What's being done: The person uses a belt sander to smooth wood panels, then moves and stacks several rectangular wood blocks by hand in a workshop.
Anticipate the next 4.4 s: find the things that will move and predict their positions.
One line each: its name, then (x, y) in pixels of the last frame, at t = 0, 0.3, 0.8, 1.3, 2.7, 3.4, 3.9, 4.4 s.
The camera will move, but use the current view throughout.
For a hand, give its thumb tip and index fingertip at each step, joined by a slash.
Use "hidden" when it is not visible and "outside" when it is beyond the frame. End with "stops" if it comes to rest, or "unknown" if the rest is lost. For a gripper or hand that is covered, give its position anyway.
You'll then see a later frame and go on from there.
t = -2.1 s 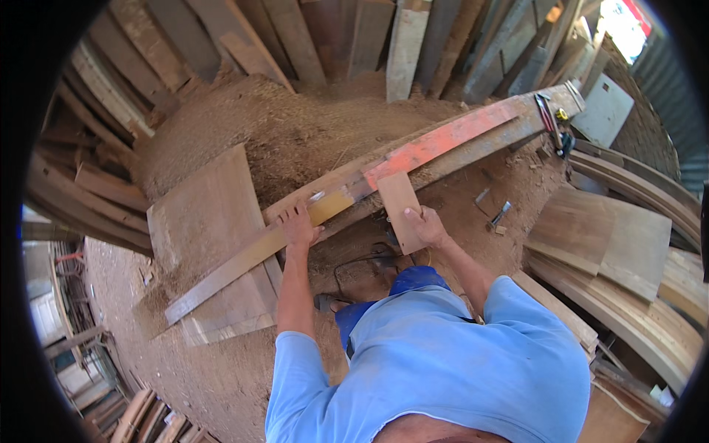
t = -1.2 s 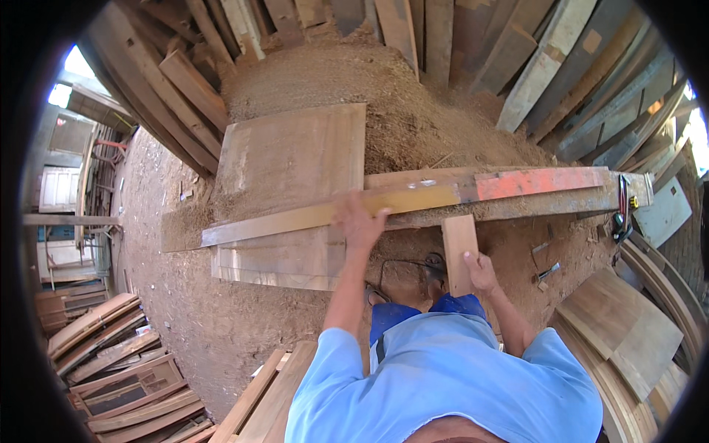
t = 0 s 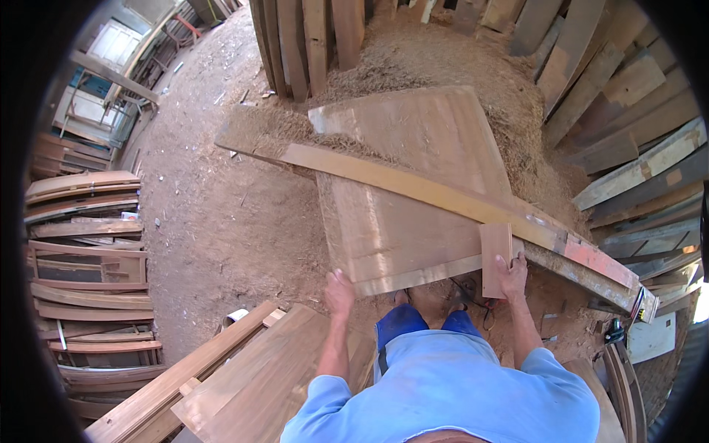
small rectangular wood block: (496, 260) (495, 277) (496, 282) (511, 283) (525, 282) (536, 286) (541, 291) (528, 280)
large wooden panel: (410, 186) (431, 192) (442, 198) (444, 194) (453, 207) (453, 210) stops
left hand: (341, 271)/(339, 278) (365, 263)/(363, 263) (455, 307)/(457, 311) (349, 224)/(346, 225) (408, 267)/(409, 260) (352, 191)/(353, 191) (360, 245)/(362, 240) (388, 239)/(391, 239)
right hand: (498, 259)/(508, 258) (496, 277)/(502, 274) (504, 282)/(507, 278) (516, 280)/(515, 282) (534, 277)/(521, 278) (542, 280)/(532, 281) (549, 288)/(538, 288) (535, 273)/(527, 276)

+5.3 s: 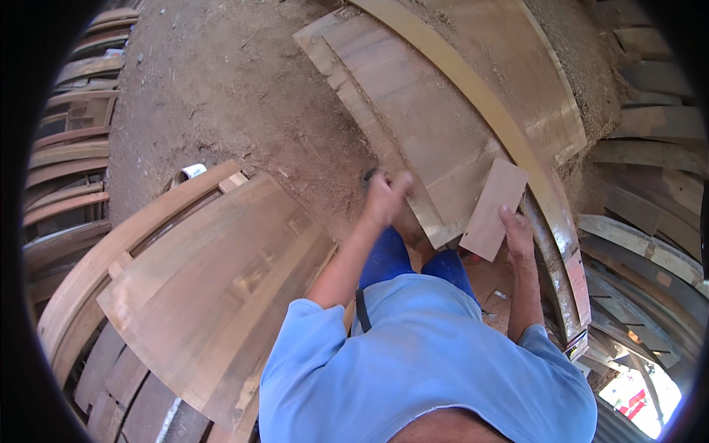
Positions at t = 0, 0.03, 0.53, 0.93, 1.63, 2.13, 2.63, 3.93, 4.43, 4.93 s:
small rectangular wood block: (494, 209) (494, 212) (401, 248) (403, 229) (307, 87) (303, 86) (349, 143) (303, 81) (342, 183) (507, 140)
left hand: (410, 186)/(403, 180) (421, 209)/(412, 201) (402, 237)/(397, 215) (406, 222)/(392, 207) (306, 71)/(308, 73) (301, 69)/(301, 69) (347, 126)/(337, 123) (301, 61)/(303, 64) (329, 155)/(326, 145) (456, 203)/(435, 175)
right hand: (502, 209)/(493, 212) (502, 212)/(494, 216) (427, 231)/(428, 227) (478, 93)/(495, 80) (484, 105)/(497, 92) (483, 106)/(496, 92) (480, 97)/(495, 84) (484, 105)/(497, 91) (478, 98)/(496, 87) (525, 143)/(512, 144)

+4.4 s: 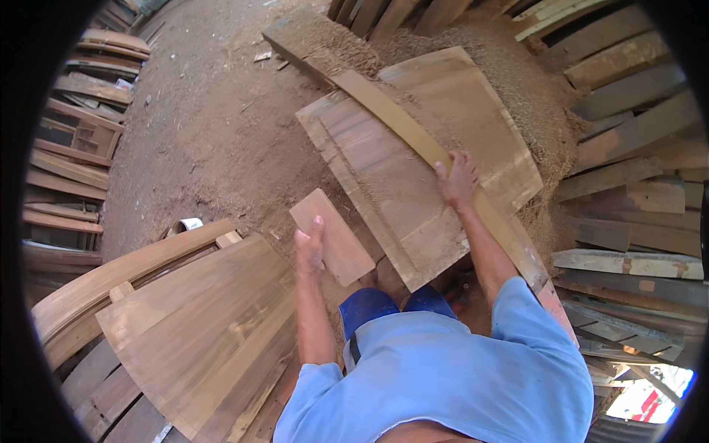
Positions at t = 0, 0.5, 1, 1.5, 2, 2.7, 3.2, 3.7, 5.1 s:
small rectangular wood block: (332, 237) (467, 198) (504, 167) stops
red electric sander/planer: hidden hidden hidden (449, 297) (449, 297) (449, 297) (449, 297) (449, 297) (404, 313)
left hand: (322, 215)/(319, 208) (426, 254)/(407, 232) (373, 184)/(357, 155) (339, 117)/(323, 93) (470, 221)/(484, 194) (479, 193)/(489, 162) (486, 193)/(491, 164) (479, 196)/(493, 166) (395, 297)/(415, 278)
right hand: (441, 165)/(456, 153) (482, 197)/(472, 199) (502, 217)/(510, 213) (468, 300)/(473, 301) (391, 353)/(393, 355) (395, 333)/(390, 331) (401, 336)/(397, 333) (398, 326)/(397, 325) (401, 299)/(401, 289)

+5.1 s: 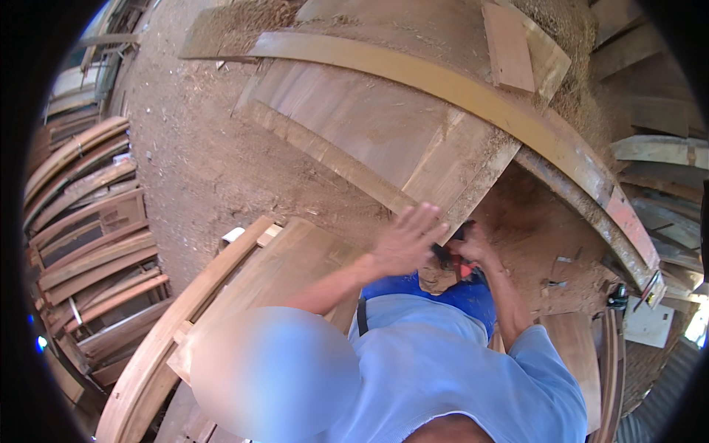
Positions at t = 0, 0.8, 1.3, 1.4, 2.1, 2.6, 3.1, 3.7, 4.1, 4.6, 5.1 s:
red electric sander/planer: (456, 257) (400, 260) (439, 241) (438, 239) (387, 200) (339, 169) (286, 140) (236, 113) (223, 145) (315, 208) (462, 240)
left hand: (429, 252)/(445, 224) (398, 278)/(392, 269) (432, 260)/(418, 248) (431, 258)/(418, 245) (385, 218)/(371, 207) (341, 188)/(332, 178) (289, 158)/(287, 151) (239, 127)/(243, 123) (247, 163)/(245, 162) (265, 151)/(262, 151) (315, 142)/(321, 140)
right hand: (448, 243)/(446, 230) (400, 291)/(404, 279) (442, 276)/(446, 263) (441, 275)/(443, 259) (387, 229)/(395, 224) (330, 191)/(348, 190) (271, 154)/(294, 154) (220, 121)/(245, 120) (224, 164)/(244, 154) (311, 229)/(329, 221) (437, 239)/(444, 225)

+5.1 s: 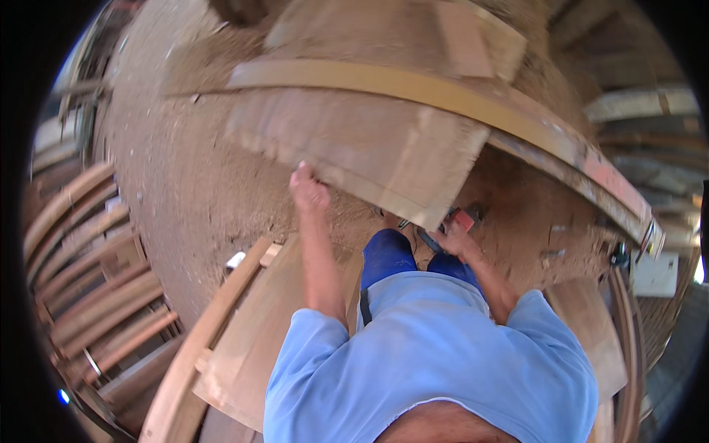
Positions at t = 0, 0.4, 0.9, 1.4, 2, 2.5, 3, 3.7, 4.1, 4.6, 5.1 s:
small rectangular wood block: (463, 39) (463, 39) (463, 39) (463, 39) (457, 34) (419, 62) (366, 239) (361, 204) (263, 160) (301, 186) (419, 240)
red electric sander/planer: (452, 226) (507, 210) (491, 217) (505, 199) stops
left hand: (301, 163)/(306, 161) (287, 169)/(292, 165) (282, 172)/(283, 164) (274, 189)/(278, 184) (373, 186)/(372, 179) (421, 229)/(419, 228) (341, 237)/(353, 208) (352, 195)/(350, 192) (247, 150)/(258, 153) (284, 175)/(293, 177) (411, 230)/(402, 226)
right hand: (429, 229)/(433, 215) (497, 211)/(502, 205) (495, 207)/(497, 216) (488, 207)/(490, 204) (451, 47)/(475, 24) (415, 76)/(424, 47) (389, 175)/(382, 135) (397, 86)/(406, 60) (403, 91)/(411, 63) (389, 91)/(398, 62) (380, 88)/(391, 61)

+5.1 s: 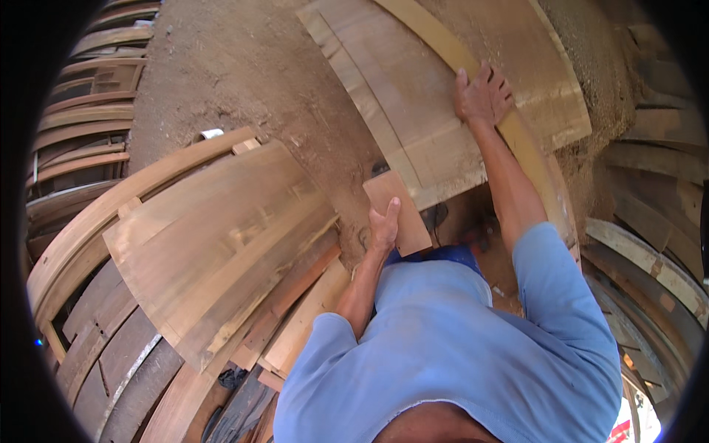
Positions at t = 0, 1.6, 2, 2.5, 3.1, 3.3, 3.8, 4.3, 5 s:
small rectangular wood block: (397, 213) (304, 62) (384, 178) (390, 158) (351, 242) (348, 253) (337, 291) (295, 364) hidden
left hand: (395, 199)/(388, 191) (288, 25)/(293, 29) (373, 151)/(365, 148) (374, 153)/(373, 149) (324, 256)/(332, 246) (324, 274)/(332, 263) (322, 323)/(326, 318) (294, 372)/(296, 362) (335, 229)/(333, 228)
right hand: (462, 73)/(487, 62) (467, 86)/(490, 72) (466, 76)/(490, 65) (505, 147)/(528, 126) (465, 163)/(482, 131) (416, 154)/(441, 118) (414, 153)/(439, 112) (421, 141)/(447, 117) (471, 178)/(492, 152)

